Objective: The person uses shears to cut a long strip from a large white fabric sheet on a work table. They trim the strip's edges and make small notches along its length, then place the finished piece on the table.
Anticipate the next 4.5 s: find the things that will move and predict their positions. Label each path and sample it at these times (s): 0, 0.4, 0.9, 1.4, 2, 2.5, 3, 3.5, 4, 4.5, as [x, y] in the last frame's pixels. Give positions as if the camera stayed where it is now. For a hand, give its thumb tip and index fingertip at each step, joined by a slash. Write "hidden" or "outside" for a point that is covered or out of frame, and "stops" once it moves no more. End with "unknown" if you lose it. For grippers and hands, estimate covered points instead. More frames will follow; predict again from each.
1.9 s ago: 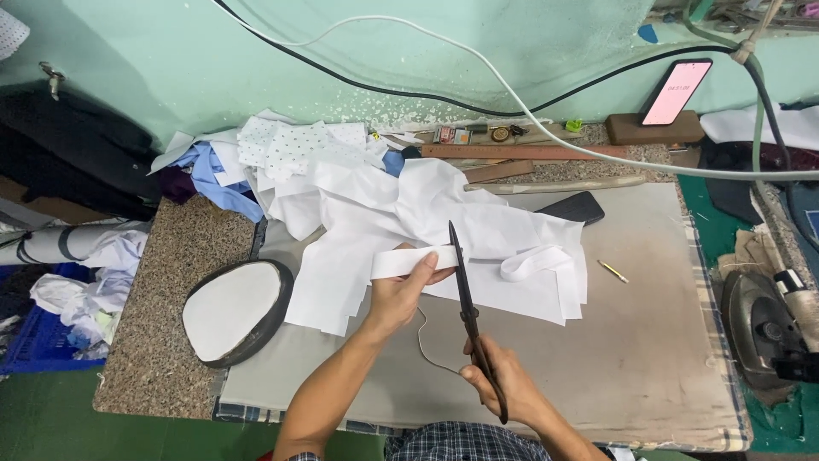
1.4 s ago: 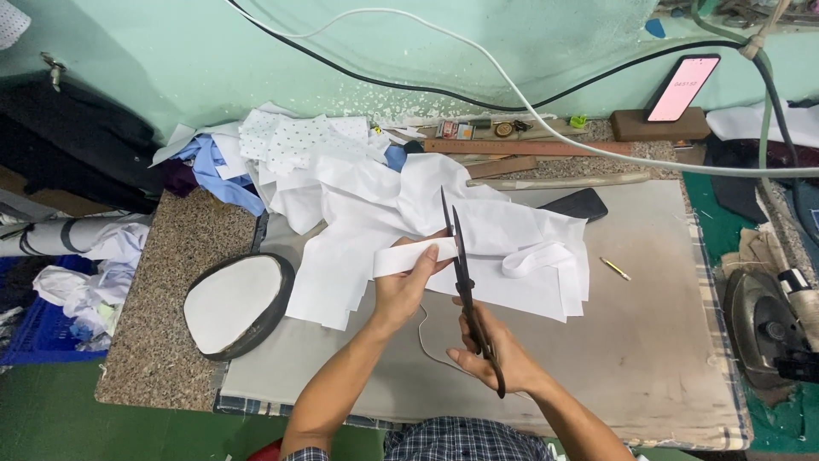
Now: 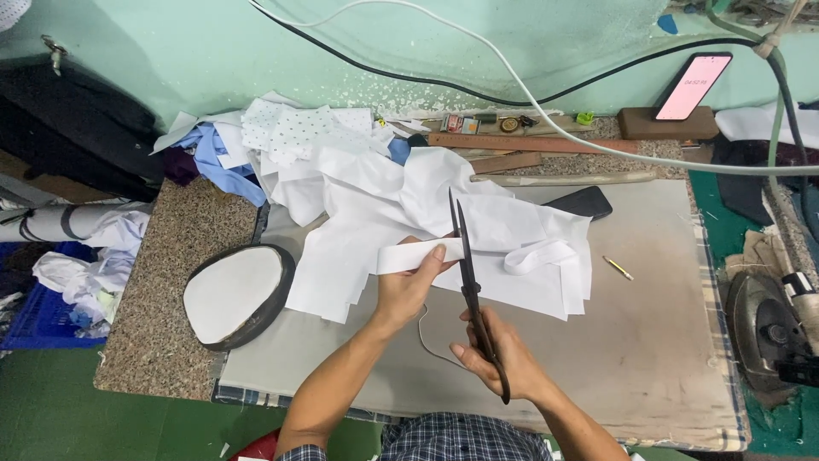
left hand: [440, 250]/[444, 251] [439, 249]/[443, 249] [439, 250]/[442, 247] [438, 251]/[440, 252] [436, 251]/[436, 256] [437, 250]/[436, 255] [436, 250]/[439, 251] [433, 250]/[432, 257] [432, 251]/[430, 259] [434, 251]/[426, 263]

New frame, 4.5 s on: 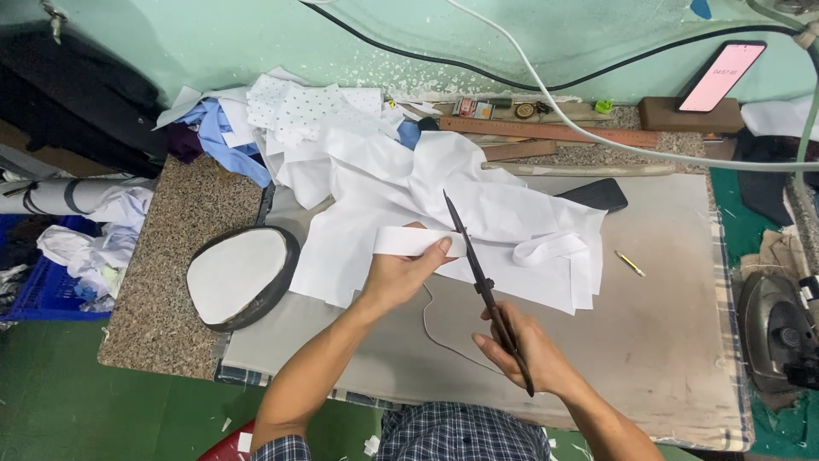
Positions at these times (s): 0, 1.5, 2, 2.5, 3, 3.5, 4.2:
left hand: [446, 242]/[437, 254] [449, 241]/[434, 253] [449, 243]/[433, 254] [450, 243]/[435, 260] [451, 243]/[455, 249] [449, 246]/[447, 251] [445, 250]/[443, 257]
right hand: [477, 338]/[482, 325] [487, 338]/[492, 327] [489, 338]/[496, 328] [493, 339]/[499, 329] [496, 340]/[502, 330] stops

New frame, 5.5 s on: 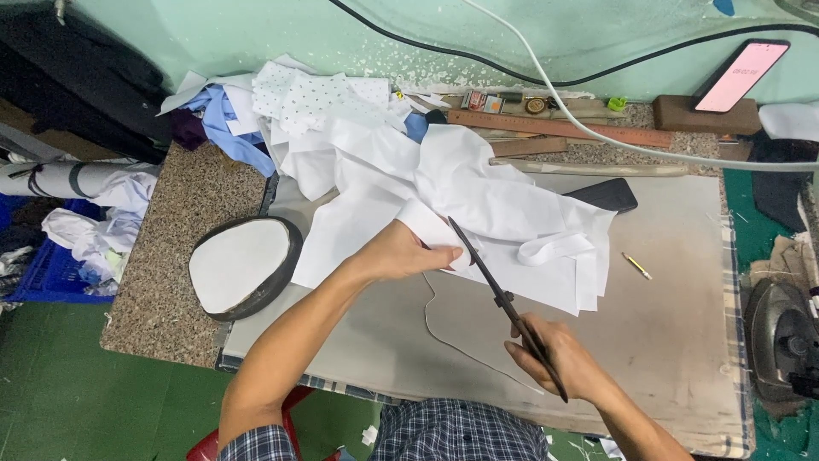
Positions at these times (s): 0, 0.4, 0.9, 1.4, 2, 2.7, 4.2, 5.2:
large black shears: [504, 298] [547, 261] [539, 303] [561, 232] [494, 299] [475, 294] stops
white fabric strip: [433, 229] [471, 283] [436, 299] [493, 299] [482, 257] [455, 226] [448, 232] [453, 258]
left hand: [457, 249]/[445, 253] [497, 301]/[493, 302] [363, 226]/[379, 224] [499, 322]/[492, 267] [469, 243]/[467, 255] [441, 211]/[445, 229] [436, 218]/[440, 235] [444, 240]/[446, 245]
right hand: [506, 346]/[516, 343] [499, 315]/[519, 293] [516, 351]/[533, 341] [502, 292]/[529, 275] [496, 367]/[478, 341] [468, 353]/[461, 334] [468, 345]/[467, 334] [468, 344]/[465, 334]

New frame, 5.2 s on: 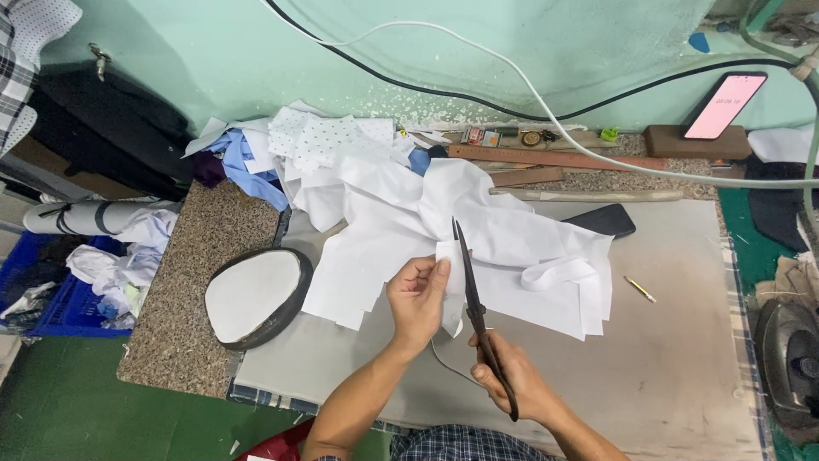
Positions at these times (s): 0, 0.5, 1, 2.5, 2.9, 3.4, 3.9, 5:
left hand: [444, 265]/[446, 269] [446, 263]/[445, 280] [443, 259]/[446, 274] [441, 261]/[441, 278] [441, 261]/[441, 276] [455, 271]/[452, 289] stops
right hand: [471, 365]/[468, 357] [459, 378]/[457, 328] [458, 368]/[465, 353] [465, 361]/[472, 355] [466, 359]/[474, 355] [459, 371]/[463, 331] [462, 366]/[468, 347] [468, 363]/[473, 347]

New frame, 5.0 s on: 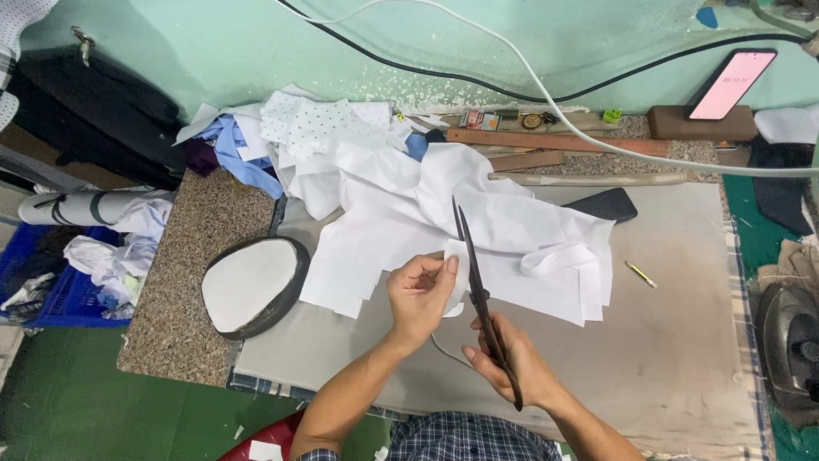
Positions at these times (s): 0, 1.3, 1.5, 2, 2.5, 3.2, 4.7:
left hand: [454, 263]/[449, 280] [450, 261]/[445, 279] [449, 262]/[445, 280] [450, 262]/[444, 280] [449, 264]/[441, 279] [447, 263]/[437, 277] [444, 265]/[433, 276]
right hand: [467, 351]/[472, 335] [472, 348]/[478, 337] [473, 349]/[479, 338] [475, 350]/[481, 339] [477, 350]/[482, 340] [481, 350]/[485, 343] [483, 352]/[488, 346]

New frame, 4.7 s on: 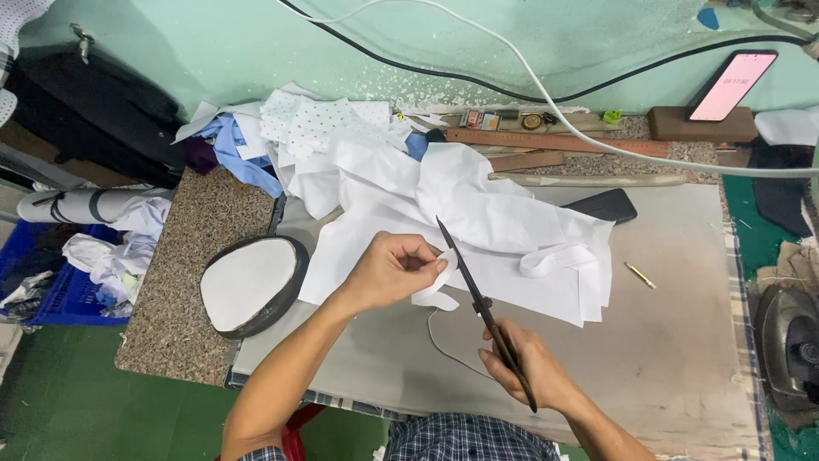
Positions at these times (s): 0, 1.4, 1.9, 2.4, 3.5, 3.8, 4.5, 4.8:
large black shears: [481, 305] [538, 274] [535, 272] [531, 270] stops
white fabric strip: [443, 275] [443, 285] [452, 286] [491, 329] [565, 346] [462, 358] [429, 344] [441, 346]
thin white fabric trimming: [454, 359] [454, 359] [454, 359] [454, 359] outside hidden hidden hidden
left hand: [444, 265]/[433, 276] [443, 257]/[451, 264] [442, 259]/[461, 252] [496, 304]/[515, 297] outside [470, 415]/[431, 326] [513, 441]/[517, 428] outside
right hand: [482, 352]/[487, 347] [534, 314]/[552, 286] [548, 309]/[541, 287] [510, 311]/[513, 303] [563, 350]/[559, 346] [429, 336]/[431, 334] [433, 357]/[425, 346] [545, 315]/[544, 289]

